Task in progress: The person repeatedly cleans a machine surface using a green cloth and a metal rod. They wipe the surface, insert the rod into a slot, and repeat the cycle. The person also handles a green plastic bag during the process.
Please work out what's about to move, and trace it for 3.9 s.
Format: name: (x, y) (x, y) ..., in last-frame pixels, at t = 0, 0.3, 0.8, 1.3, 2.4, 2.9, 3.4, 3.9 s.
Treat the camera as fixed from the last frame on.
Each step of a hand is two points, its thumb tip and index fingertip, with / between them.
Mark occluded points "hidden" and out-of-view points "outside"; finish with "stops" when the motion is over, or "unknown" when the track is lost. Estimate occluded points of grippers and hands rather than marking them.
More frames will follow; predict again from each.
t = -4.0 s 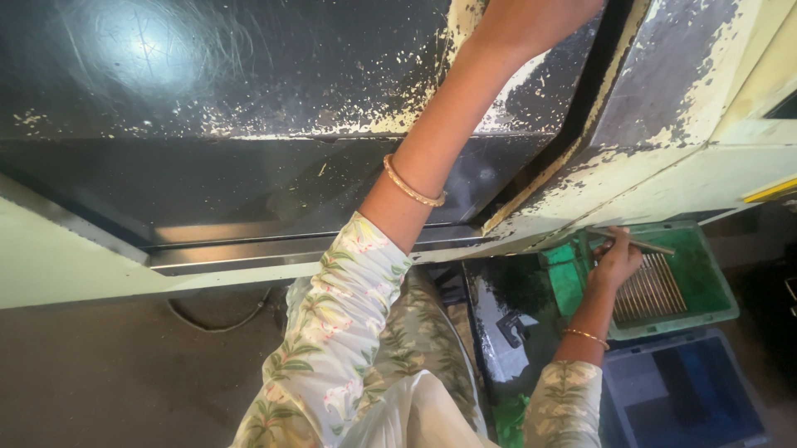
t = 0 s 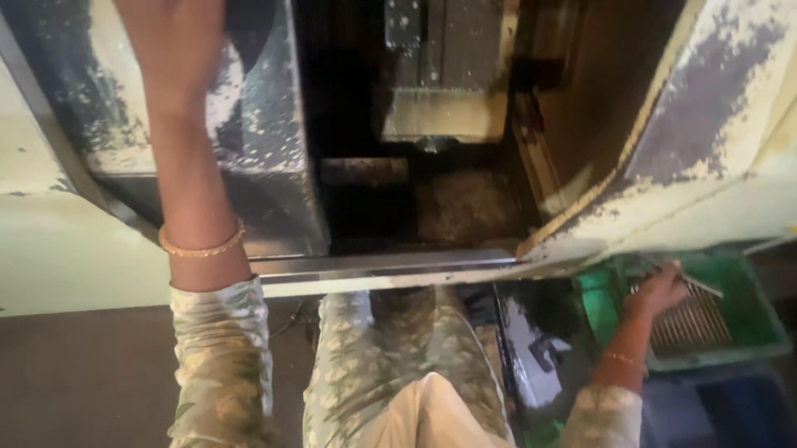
dark sliding machine door with steel handle: hidden (179, 121) (117, 107) (76, 48) outside outside outside outside
thin metal rod: (682, 277) (674, 290) (524, 210) (308, 117) hidden hidden outside outside
right hand: (683, 255)/(677, 257) (686, 275)/(666, 282) (513, 207)/(519, 187) (312, 122)/(333, 54) outside outside outside outside

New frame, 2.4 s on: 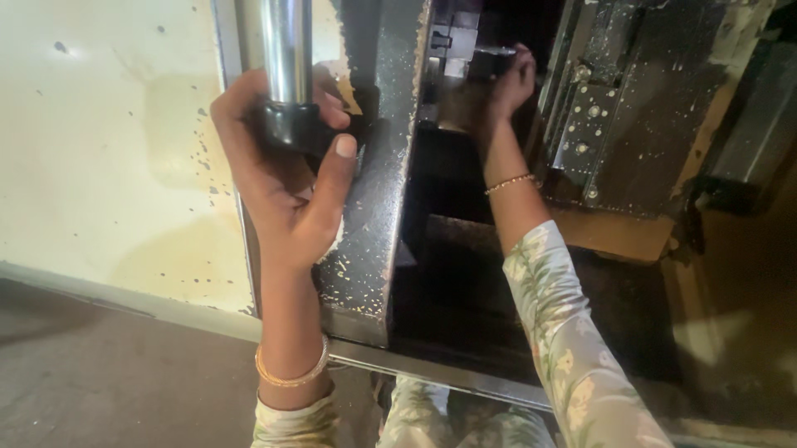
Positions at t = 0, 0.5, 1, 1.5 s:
dark sliding machine door with steel handle: (349, 162) (357, 150) (366, 141) (372, 149)
thin machined metal rod: (491, 50) (513, 53) (548, 58) (544, 44)
right hand: (525, 51)/(517, 43) (531, 59)/(511, 48) (555, 61)/(535, 58) (547, 48)/(520, 53)

